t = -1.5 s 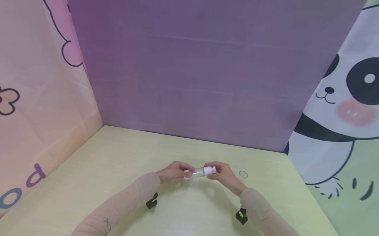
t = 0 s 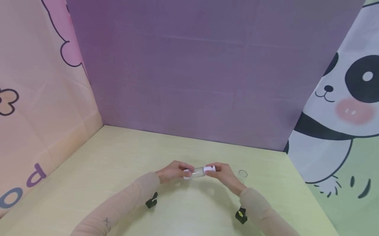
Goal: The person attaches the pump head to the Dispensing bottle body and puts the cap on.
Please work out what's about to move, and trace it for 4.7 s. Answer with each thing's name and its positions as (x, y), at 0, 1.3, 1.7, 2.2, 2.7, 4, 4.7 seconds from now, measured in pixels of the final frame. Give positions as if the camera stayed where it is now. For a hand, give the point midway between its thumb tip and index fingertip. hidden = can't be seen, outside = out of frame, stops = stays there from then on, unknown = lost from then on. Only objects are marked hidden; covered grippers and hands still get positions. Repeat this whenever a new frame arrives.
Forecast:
clear dispensing bottle body: (194, 172) (192, 173) (193, 172) (192, 172) (193, 172) (194, 168) (192, 165)
white pump head: (209, 170) (207, 170) (208, 169) (207, 169) (208, 168) (208, 166) (207, 162)
left hand: (194, 171) (192, 171) (193, 170) (193, 171) (193, 170) (194, 166) (192, 164)
right hand: (206, 169) (207, 167) (208, 167) (209, 167) (209, 167) (210, 163) (209, 161)

